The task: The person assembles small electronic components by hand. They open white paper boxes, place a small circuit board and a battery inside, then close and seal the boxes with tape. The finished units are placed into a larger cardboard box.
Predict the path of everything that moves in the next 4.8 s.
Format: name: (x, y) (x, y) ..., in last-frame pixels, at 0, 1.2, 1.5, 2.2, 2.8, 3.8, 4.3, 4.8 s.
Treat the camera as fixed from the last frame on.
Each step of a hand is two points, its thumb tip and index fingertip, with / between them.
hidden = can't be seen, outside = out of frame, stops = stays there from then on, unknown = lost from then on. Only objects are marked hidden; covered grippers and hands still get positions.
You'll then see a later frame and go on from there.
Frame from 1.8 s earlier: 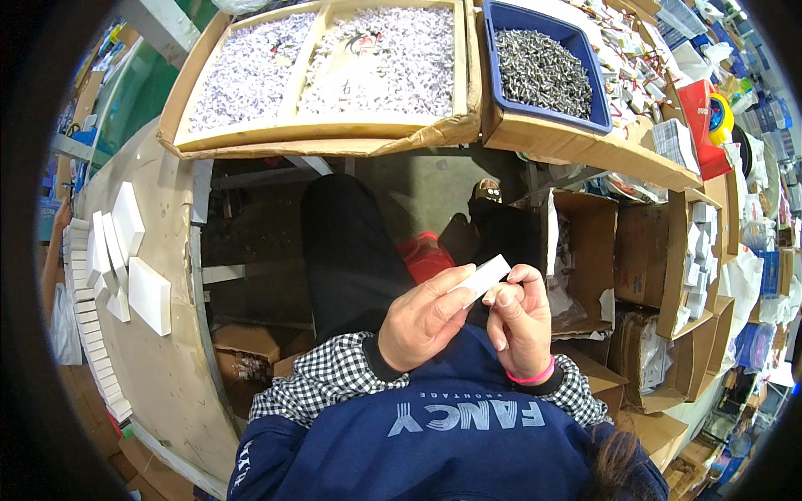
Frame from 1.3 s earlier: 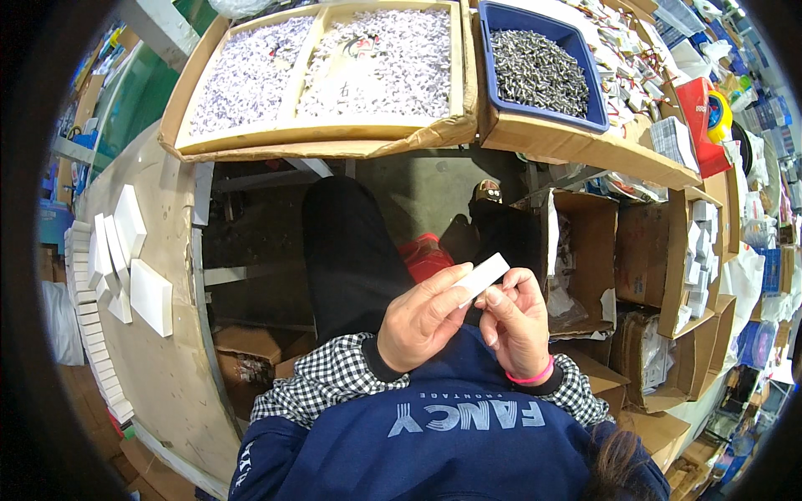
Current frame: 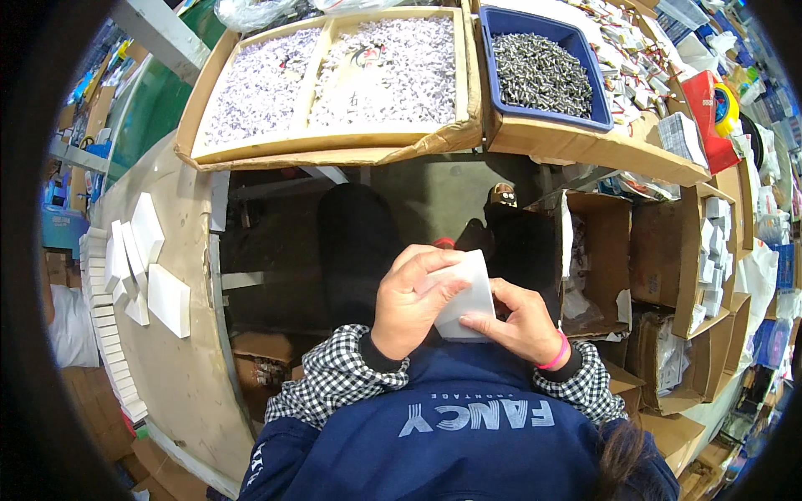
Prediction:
small white paper box: (461, 296) (489, 314) (476, 306) (482, 286) (478, 291) (472, 279) (460, 266) (454, 269)
folded paper leaflet: (680, 135) (680, 135) (680, 135) (685, 141) (687, 144) (683, 83) (628, 39) (621, 35)
left hand: (459, 281)/(459, 260) (472, 376)/(502, 273) (451, 333)/(506, 279) (469, 296)/(506, 268) (451, 302)/(506, 267) (453, 287)/(498, 260) (442, 271)/(486, 255) (434, 276)/(480, 245)
right hand: (464, 322)/(466, 289) (553, 264)/(531, 254) (695, 144)/(687, 127) (691, 137)/(686, 115) (702, 145)/(698, 143) (693, 94)/(695, 69) (628, 54)/(637, 47) (627, 51)/(636, 44)

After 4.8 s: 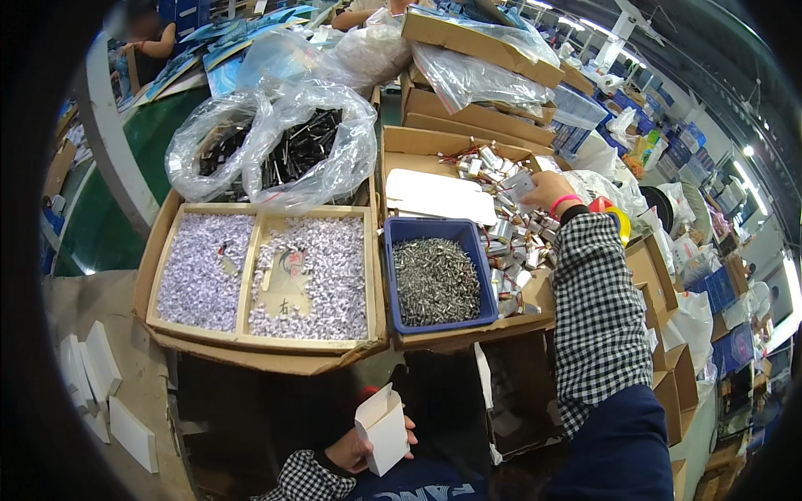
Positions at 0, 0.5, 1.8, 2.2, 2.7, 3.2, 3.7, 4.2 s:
small white paper box: (382, 431) (391, 436) (378, 457) (358, 442) (364, 428) (372, 424) (385, 424) (378, 420)
folded paper leaflet: (518, 187) (488, 336) (372, 446) hidden hidden hidden hidden hidden
left hand: (367, 441)/(402, 407) (392, 459)/(404, 403) (367, 479)/(408, 425) (336, 464)/(389, 420) (343, 441)/(390, 416) (361, 439)/(399, 412) (381, 440)/(407, 414) (369, 433)/(399, 404)
right hand: (522, 202)/(531, 190) (481, 349)/(472, 322) (406, 446)/(383, 436) (383, 391)/(350, 389) (335, 123)/(338, 124) (309, 104)/(309, 102) (245, 150)/(242, 149) (231, 137)/(221, 135)

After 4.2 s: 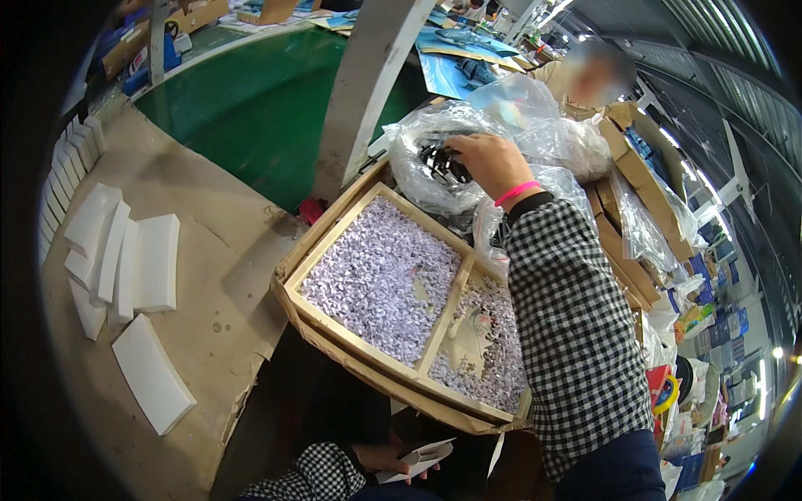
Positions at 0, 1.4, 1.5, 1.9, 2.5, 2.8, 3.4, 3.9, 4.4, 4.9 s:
small white paper box: (417, 461) outside outside outside outside outside (429, 496) (430, 488) (432, 485) (440, 485)
small black component: (452, 153) outside hidden hidden hidden hidden hidden hidden hidden hidden
left hand: (411, 471)/(438, 454) outside/(451, 483) outside/(451, 478) outside/(450, 480) outside/(454, 486) outside/(452, 484) outside/(444, 473) outside/(449, 466) outside/(452, 467) outside/(464, 461)
right hand: (461, 154)/(449, 142) outside outside outside (590, 450)/(589, 440) (605, 413)/(607, 400) (573, 390)/(575, 385) (582, 389)/(579, 379) (580, 402)/(580, 396) (477, 499)/(460, 486)

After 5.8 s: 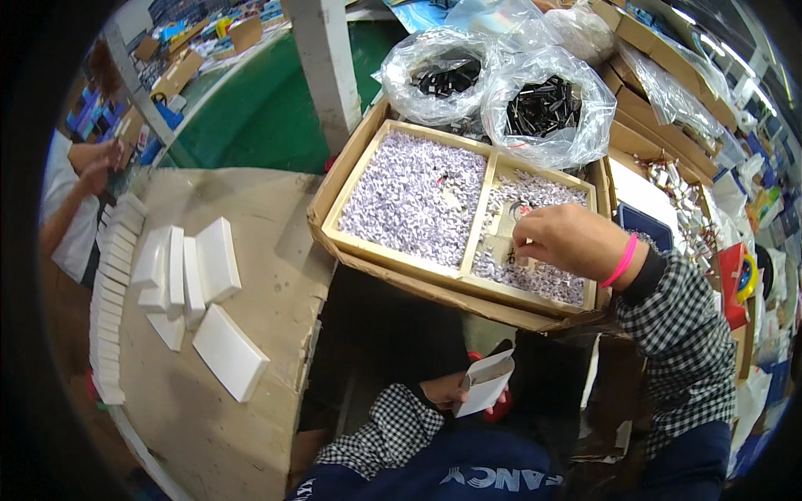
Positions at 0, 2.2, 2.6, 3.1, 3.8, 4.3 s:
small white paper box: (485, 383) (520, 433) (498, 422) (516, 419) (516, 430) (519, 440)
left hand: (467, 397)/(507, 378) (507, 424)/(539, 411) (479, 390)/(504, 386) (491, 396)/(491, 384) (504, 405)/(501, 401) (509, 422)/(511, 405)
right hand: (522, 251)/(525, 245) (540, 421)/(547, 401) (524, 417)/(528, 391) (536, 419)/(545, 390) (539, 413)/(534, 397) (541, 428)/(537, 415)

